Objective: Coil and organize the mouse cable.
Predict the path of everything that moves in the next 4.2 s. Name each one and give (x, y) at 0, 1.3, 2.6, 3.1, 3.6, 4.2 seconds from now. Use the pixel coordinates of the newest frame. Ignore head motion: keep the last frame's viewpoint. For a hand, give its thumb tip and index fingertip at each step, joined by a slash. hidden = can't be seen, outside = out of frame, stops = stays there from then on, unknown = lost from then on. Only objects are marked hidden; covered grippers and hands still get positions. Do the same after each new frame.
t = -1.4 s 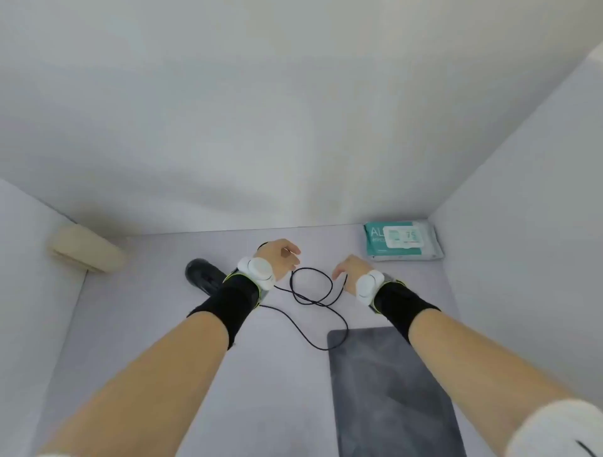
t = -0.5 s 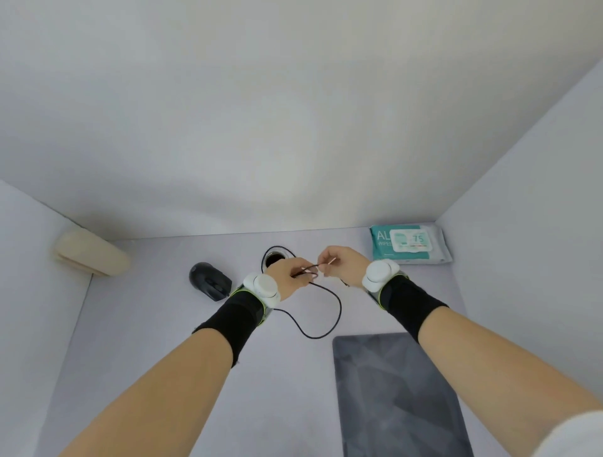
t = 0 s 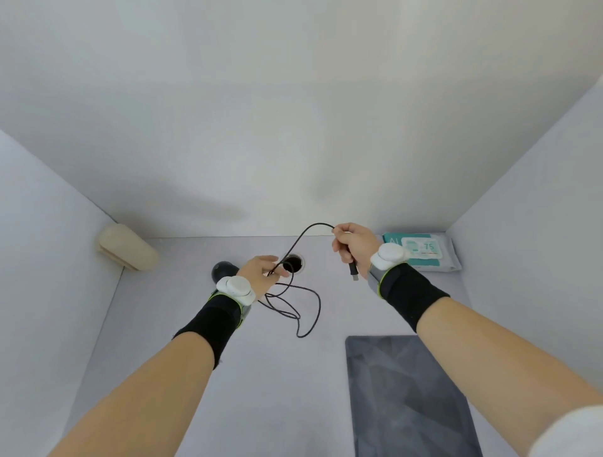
black USB mouse cable: (291, 283) (285, 280) (276, 280) (274, 274) (277, 263) (294, 275)
left hand: (273, 276)/(287, 277) (261, 285)/(256, 291) (274, 254)/(275, 256) (272, 250)/(272, 250) (235, 285)/(259, 291) (273, 275)/(285, 280)
right hand: (337, 233)/(335, 235) (327, 231)/(320, 231) (290, 245)/(278, 257) (283, 238)/(288, 266) (321, 207)/(314, 215) (302, 251)/(291, 221)

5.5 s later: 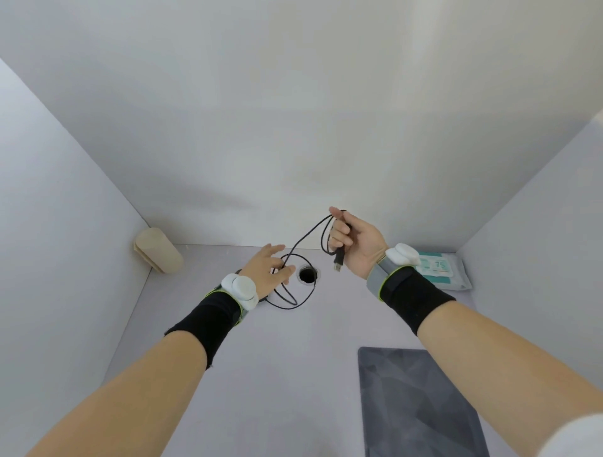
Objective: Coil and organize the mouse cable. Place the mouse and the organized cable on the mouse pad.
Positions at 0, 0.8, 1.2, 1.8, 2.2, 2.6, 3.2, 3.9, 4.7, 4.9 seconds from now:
black computer mouse: (240, 275) (240, 275) (240, 275) (240, 275) (240, 275) (257, 284) (285, 298) (260, 294) (336, 367) (358, 378)
black USB mouse cable: (307, 253) (311, 266) (315, 247) (331, 249) (315, 257) (329, 233) (313, 260) (298, 221) (363, 309) (393, 320)
left hand: (294, 270)/(287, 286) (290, 278)/(294, 266) (291, 279)/(289, 287) (317, 260)/(325, 255) (292, 251)/(298, 258) (302, 271)/(314, 264) (296, 249)/(299, 247) (271, 263)/(271, 268) (350, 313)/(362, 330) (388, 334)/(384, 339)
right hand: (340, 215)/(328, 214) (309, 271)/(309, 269) (330, 220)/(327, 230) (320, 242)/(321, 228) (318, 231)/(316, 249) (326, 217)/(325, 207) (300, 242)/(304, 263) (307, 199)/(297, 201) (380, 286)/(375, 302) (410, 305)/(405, 319)

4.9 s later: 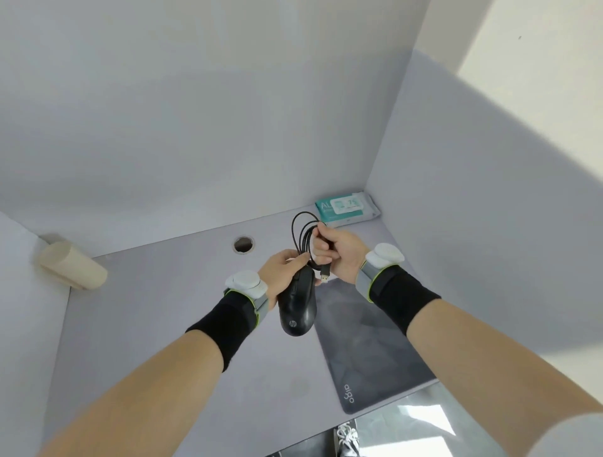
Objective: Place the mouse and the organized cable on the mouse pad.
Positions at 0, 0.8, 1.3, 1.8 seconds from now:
black computer mouse: (297, 302) (368, 326) (367, 329) (362, 332)
black USB mouse cable: (308, 240) (373, 278) (389, 285) (390, 288)
left hand: (308, 254)/(308, 261) (367, 285)/(366, 291) (358, 294)/(359, 299) (355, 297)/(352, 299)
right hand: (319, 225)/(316, 235) (380, 269)/(380, 276) (396, 274)/(397, 279) (401, 279)/(408, 278)

